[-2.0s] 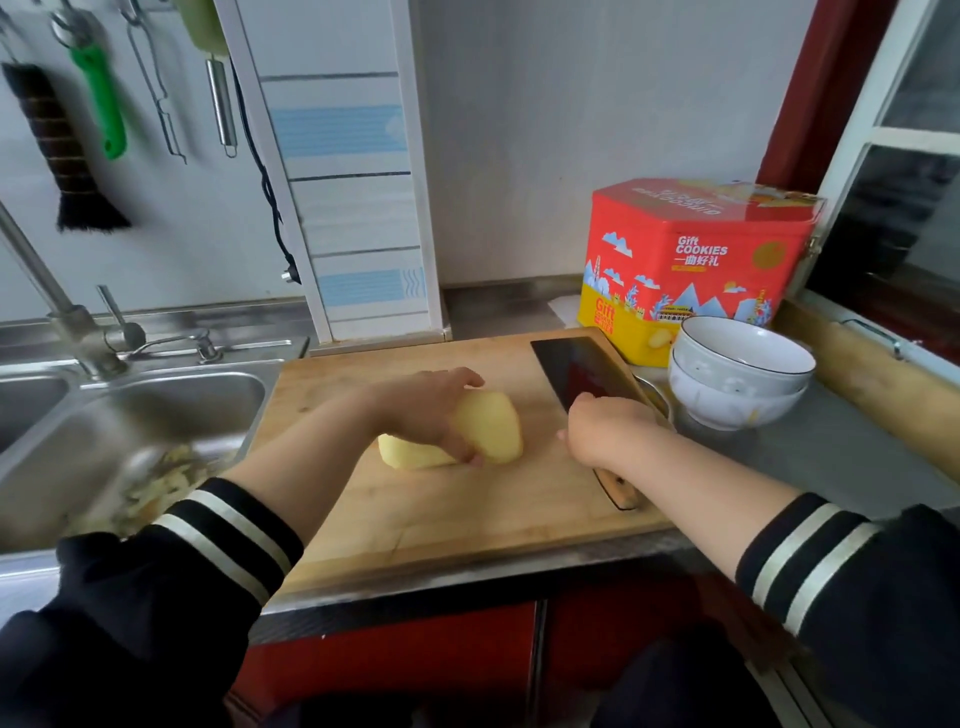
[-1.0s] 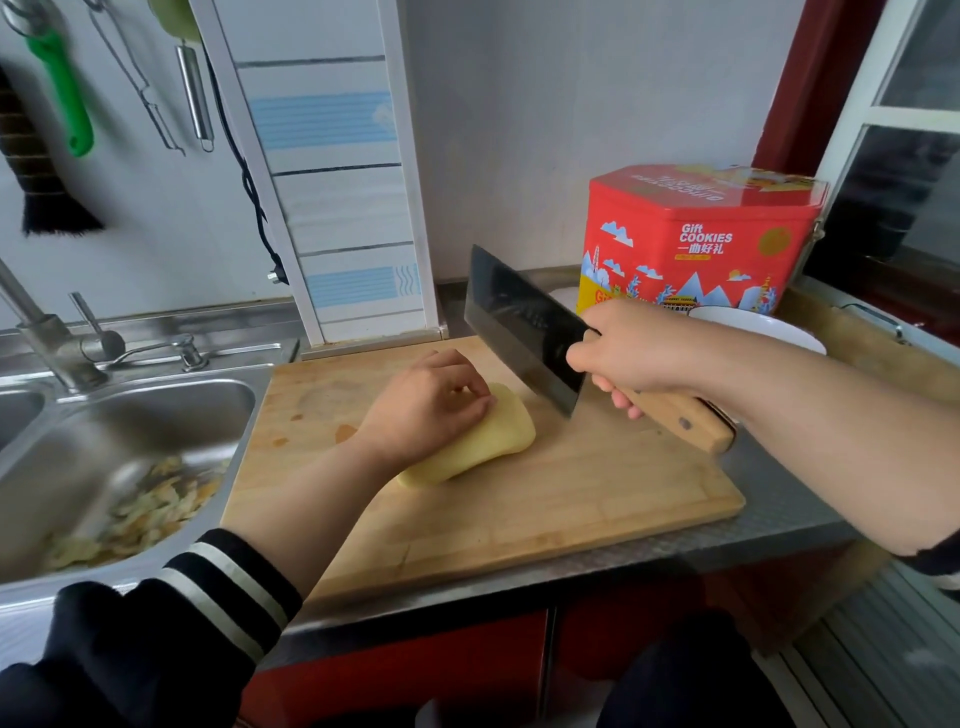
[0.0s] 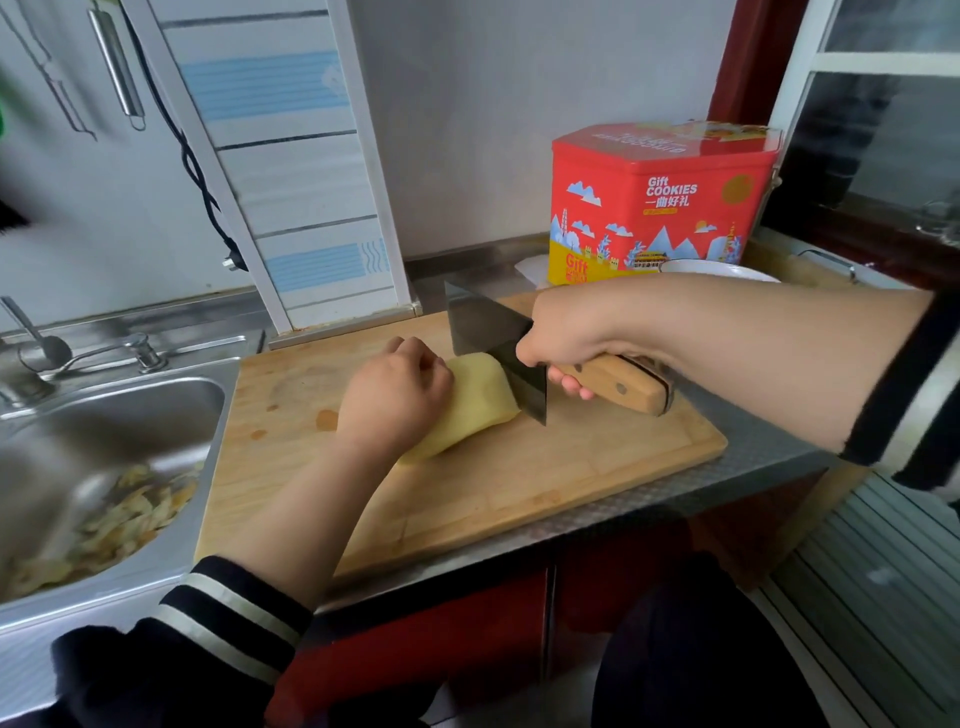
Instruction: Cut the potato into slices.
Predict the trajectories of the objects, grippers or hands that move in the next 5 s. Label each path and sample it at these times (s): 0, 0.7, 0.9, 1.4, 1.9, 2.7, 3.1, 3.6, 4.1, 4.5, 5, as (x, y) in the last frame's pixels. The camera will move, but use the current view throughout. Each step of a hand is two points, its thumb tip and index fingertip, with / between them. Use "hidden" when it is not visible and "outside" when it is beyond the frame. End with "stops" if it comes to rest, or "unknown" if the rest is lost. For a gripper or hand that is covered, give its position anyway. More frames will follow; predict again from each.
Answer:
cleaver with wooden handle: (528, 357) (530, 368) (542, 350) (554, 322) (576, 349) (609, 357) (606, 323) (550, 328) (518, 329) (504, 328) (511, 349)
small potato end slice: hidden hidden hidden hidden (550, 318) (580, 342) stops
left hand: (433, 354)/(427, 364) (431, 352)/(425, 367) (431, 352)/(424, 368) (430, 287)/(426, 264) (559, 334)/(555, 296) (552, 273)/(557, 262) (478, 331)/(474, 326) (469, 388)/(466, 377) (467, 386)/(463, 376) (468, 386)/(458, 368) (470, 390)/(455, 368)
right hand: (535, 352)/(547, 371) (546, 391)/(556, 397) (558, 370)/(558, 365) (577, 340)/(584, 341) (670, 401)/(629, 355) (653, 354)/(635, 339) (618, 330)/(615, 331) (561, 332)/(576, 358) (517, 326)/(536, 338) (521, 342)/(531, 374) (532, 354)/(544, 379)

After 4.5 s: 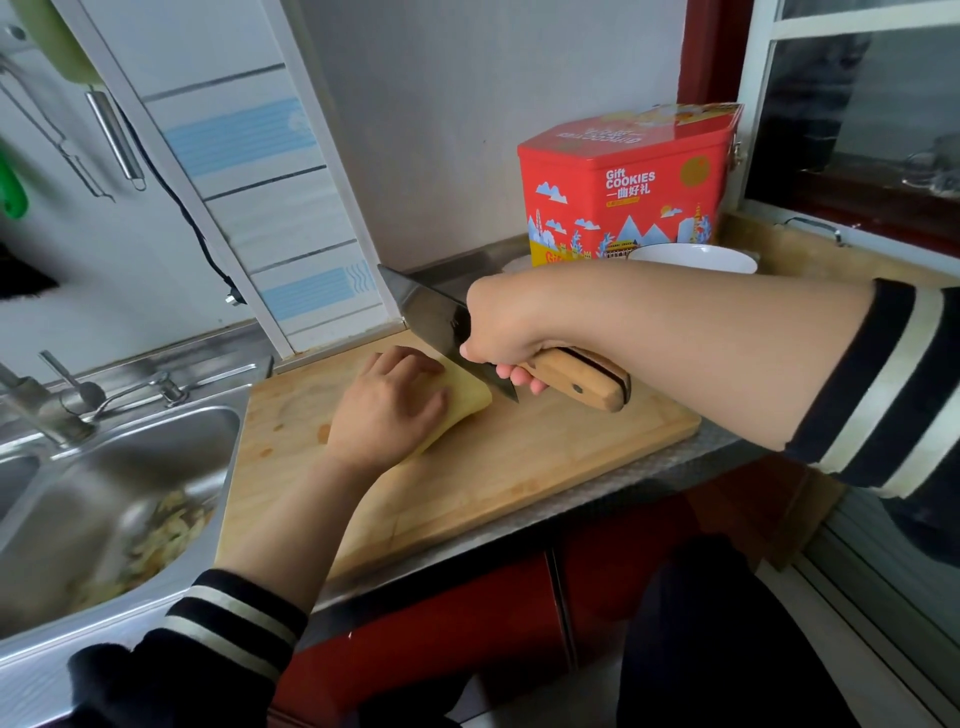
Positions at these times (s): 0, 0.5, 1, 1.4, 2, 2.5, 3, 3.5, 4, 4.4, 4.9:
cleaver with wooden handle: (462, 333) (471, 352) (485, 378) (497, 336) (550, 334) (566, 350) (591, 352) (632, 329) (507, 367) (467, 356) (462, 338)
large peeled potato: (442, 402) (442, 403) (439, 401) (443, 398) (420, 412) (420, 412) (420, 412) (420, 412) (430, 411) stops
round potato slice: hidden hidden hidden hidden (517, 321) (536, 328) (499, 303) (472, 364) stops
left hand: (441, 390)/(436, 374) (445, 393)/(433, 374) (445, 392)/(434, 375) (446, 391)/(434, 373) (395, 249)/(391, 236) (537, 348)/(531, 302) (512, 317)/(489, 278) (469, 352)/(465, 322) (436, 380)/(438, 382) (429, 370)/(428, 368) (427, 362)/(430, 355)
right hand: (481, 344)/(494, 372) (493, 354)/(504, 376) (517, 401)/(522, 416) (517, 356)/(524, 365) (603, 327)/(577, 314) (683, 362)/(628, 322) (697, 374)/(643, 337) (657, 341)/(683, 351) (518, 379)/(539, 393) (486, 369)/(494, 380) (484, 345)/(493, 354)

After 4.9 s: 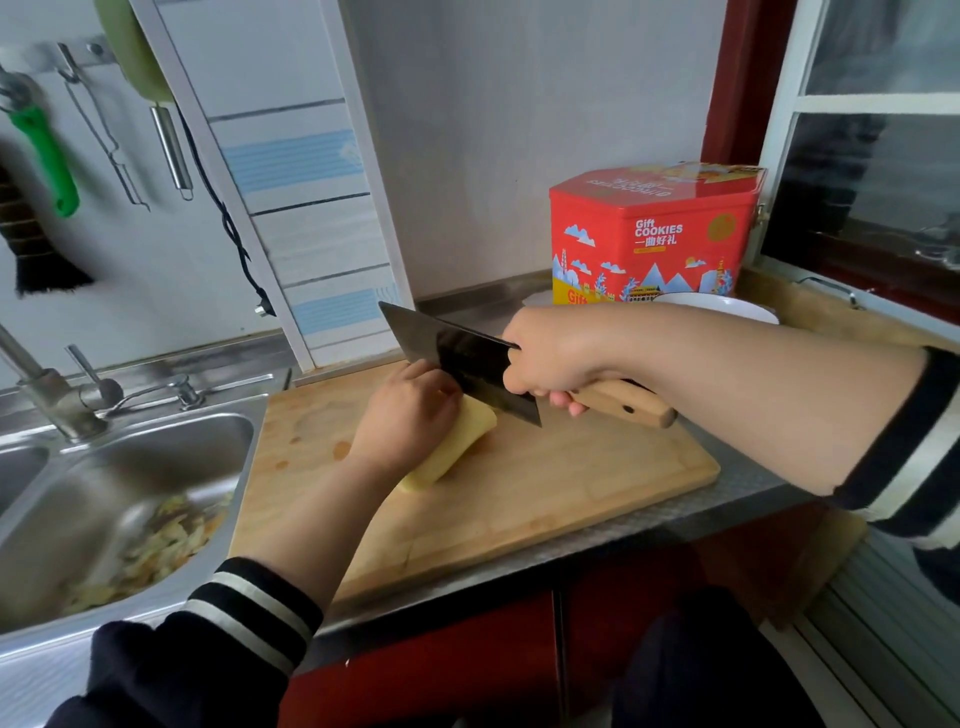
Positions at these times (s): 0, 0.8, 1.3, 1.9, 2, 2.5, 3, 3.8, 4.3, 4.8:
cleaver with wooden handle: (495, 369) (480, 384) (497, 405) (562, 368) (567, 373) (604, 389) (648, 394) (626, 355) (494, 361) (473, 372)
round potato slice: hidden hidden hidden (531, 353) (534, 356) (572, 369) (517, 326) (539, 432) stops
left hand: (454, 389)/(456, 383) (451, 398)/(454, 395) (448, 397)/(450, 395) (473, 297)/(472, 290) (513, 327)/(509, 299) (580, 387)/(566, 343) (532, 340)/(499, 308) (489, 349)/(485, 350) (447, 398)/(446, 400) (445, 397)/(447, 394)
right hand: (517, 378)/(524, 387) (503, 387)/(509, 406) (523, 428)/(528, 431) (613, 367)/(573, 344) (624, 372)/(576, 336) (674, 378)/(604, 344) (705, 388)/(655, 370) (639, 381)/(656, 391) (516, 378)/(531, 391) (499, 387)/(518, 407)

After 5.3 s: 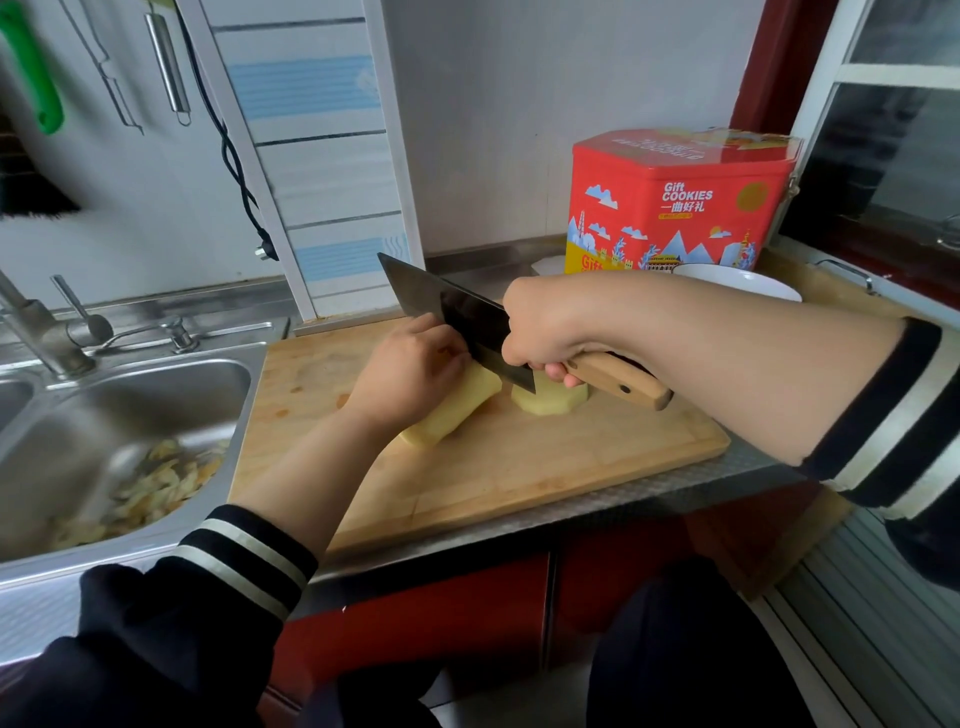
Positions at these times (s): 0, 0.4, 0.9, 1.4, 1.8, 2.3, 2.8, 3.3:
cleaver with wooden handle: (489, 332) (489, 342) (503, 366) (560, 303) (591, 330) (584, 357) (593, 311) (523, 328)
large peeled potato: (450, 401) (451, 400) (456, 399) (464, 387) stops
round potato slice: hidden hidden hidden (531, 289) (557, 308) (513, 293) (401, 349) hidden
left hand: (459, 354)/(460, 351) (457, 356)/(458, 353) (471, 366)/(457, 353) (432, 268)/(394, 256) (573, 339)/(557, 264) (534, 317)/(511, 269) (387, 346)/(383, 337) (457, 363)/(451, 364)
right hand: (527, 347)/(532, 368) (529, 356)/(536, 381) (532, 386)/(534, 390) (606, 321)/(599, 318) (687, 370)/(628, 313) (707, 379)/(635, 330) (638, 331)/(621, 307) (545, 344)/(559, 360)

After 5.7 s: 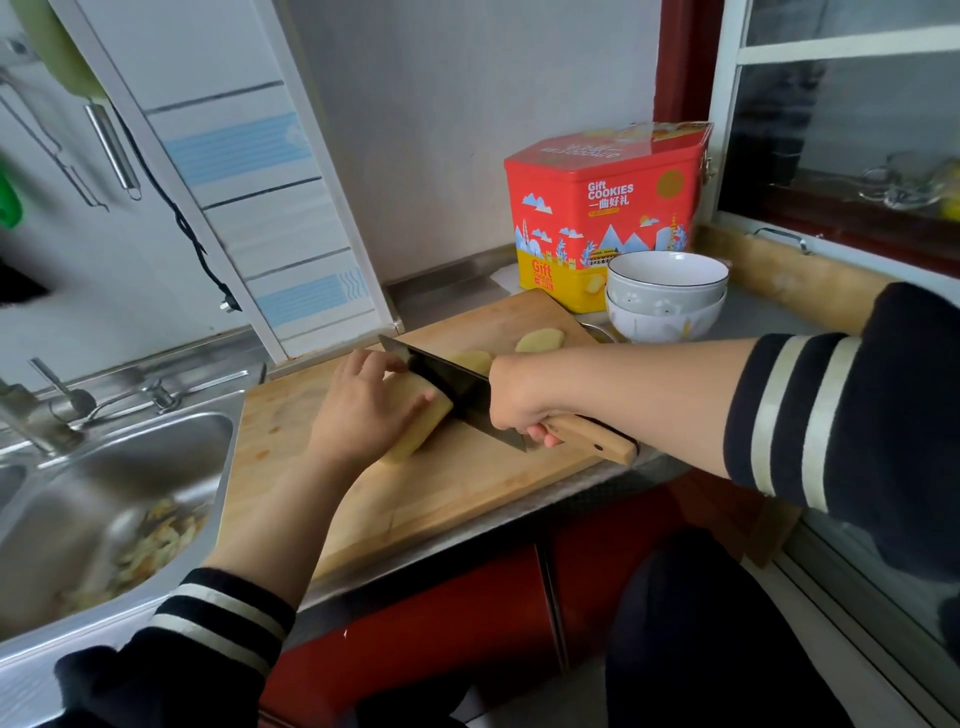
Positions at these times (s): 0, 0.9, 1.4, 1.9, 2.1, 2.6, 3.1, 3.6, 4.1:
cleaver with wooden handle: (480, 399) (500, 341) (540, 360) (564, 385) (571, 388) (510, 348) (424, 363) (408, 362) (414, 374)
round potato slice: hidden hidden (473, 358) (495, 373) (493, 381) (477, 397) (477, 397) (477, 397) hidden
left hand: (429, 391)/(401, 367) (431, 423)/(392, 365) (465, 345)/(462, 336) (482, 383)/(485, 378) (478, 387)/(486, 385) (396, 387)/(394, 386) (390, 395)/(388, 393) stops
right hand: (522, 422)/(529, 435) (513, 340)/(533, 344) (572, 354)/(559, 340) (604, 373)/(584, 358) (603, 373)/(581, 363) (518, 361)/(538, 369) (447, 380)/(459, 381) (429, 378)/(444, 388) (460, 400)/(470, 419)

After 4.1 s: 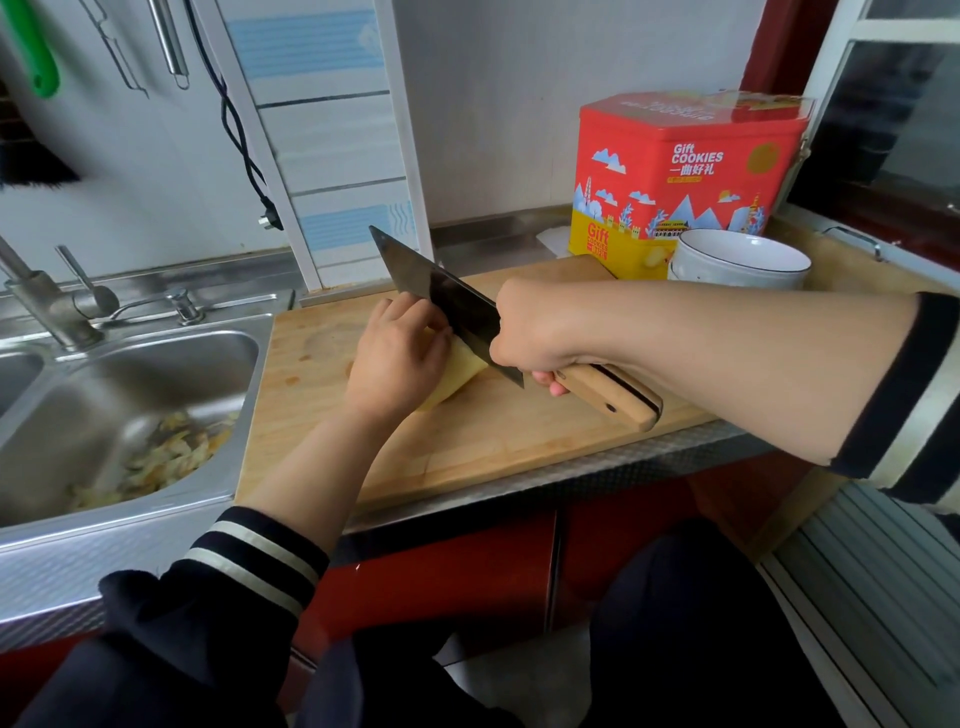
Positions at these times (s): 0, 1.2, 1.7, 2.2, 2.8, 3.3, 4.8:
cleaver with wooden handle: (477, 317) (497, 339) (532, 344) (528, 344) (485, 336) (493, 342) (586, 378)
large peeled potato: (450, 368) (436, 364) (452, 377) (452, 377) (433, 369) (430, 361) (382, 343)
round potato slice: hidden hidden (405, 332) (431, 321) (468, 304) stops
left hand: (437, 336)/(437, 332) (455, 335)/(420, 323) (413, 349)/(388, 319) (328, 277)/(330, 268) (431, 334)/(424, 339) (461, 363)/(430, 325) (544, 368)/(525, 328)
right hand: (523, 351)/(530, 373) (539, 357)/(539, 366) (574, 352)/(579, 369) (567, 352)/(572, 366) (507, 359)/(519, 361) (523, 363)/(525, 372) (671, 380)/(636, 361)

